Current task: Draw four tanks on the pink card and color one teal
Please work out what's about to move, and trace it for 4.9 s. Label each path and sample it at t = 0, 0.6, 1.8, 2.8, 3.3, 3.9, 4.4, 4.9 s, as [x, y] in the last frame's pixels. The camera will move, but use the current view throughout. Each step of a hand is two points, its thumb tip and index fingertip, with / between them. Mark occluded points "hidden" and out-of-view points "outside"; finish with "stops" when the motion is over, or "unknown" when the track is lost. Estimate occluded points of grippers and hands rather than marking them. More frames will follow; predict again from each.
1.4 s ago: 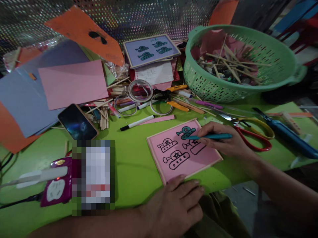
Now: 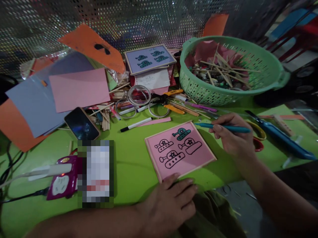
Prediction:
teal marker pen: [224, 128] [212, 130] [220, 128] [221, 129] [217, 133] [217, 126] [216, 124] [206, 133]
left hand: [187, 210]/[190, 204] [188, 213]/[190, 204] [188, 213]/[190, 205] [200, 217]/[196, 210] [145, 141]/[149, 128] [188, 199]/[189, 191] [189, 201]/[198, 188] [188, 202]/[196, 191]
right hand: [210, 126]/[212, 125] [198, 129]/[204, 132] [206, 127]/[210, 129] [208, 128]/[214, 125] [201, 133]/[210, 128] [212, 126]/[211, 123] [211, 123]/[210, 121] [196, 135]/[197, 132]

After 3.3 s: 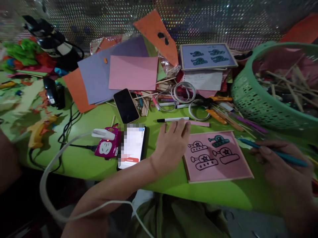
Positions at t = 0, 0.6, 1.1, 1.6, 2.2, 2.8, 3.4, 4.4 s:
teal marker pen: [272, 153] [272, 146] [272, 143] [259, 149] [230, 152] [228, 151] stops
pink card with tank drawings: [217, 157] [213, 154] [217, 153] [216, 152] [212, 151] stops
left hand: [182, 135]/[188, 123] [208, 200]/[209, 195] [207, 203]/[219, 196] [207, 204]/[216, 198] [207, 205]/[218, 200] [207, 204]/[218, 200] [208, 204]/[218, 200] [205, 206]/[218, 200]
right hand: [250, 146]/[260, 145] [265, 144]/[264, 140] [265, 140]/[263, 138] [243, 146]/[246, 144] [220, 149]/[222, 151] [216, 149]/[219, 151] [215, 149]/[218, 151] [220, 147]/[221, 149]

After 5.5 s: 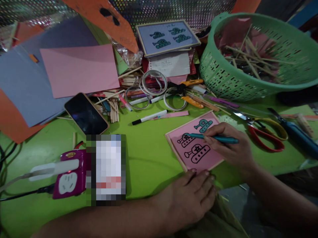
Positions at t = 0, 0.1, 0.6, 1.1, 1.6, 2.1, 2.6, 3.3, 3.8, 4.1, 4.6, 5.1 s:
teal marker pen: [213, 138] [211, 138] [213, 138] [214, 138] [216, 138] [216, 138] [218, 138] [219, 138] [219, 139] [217, 138] stops
right hand: [204, 137]/[206, 139] [203, 137]/[206, 139] [204, 137]/[207, 139] [205, 137]/[208, 138] [205, 136]/[210, 139] [208, 136]/[210, 139] [207, 137]/[211, 139] [210, 137]/[213, 140] [209, 138]/[213, 139] [208, 137]/[210, 140] stops

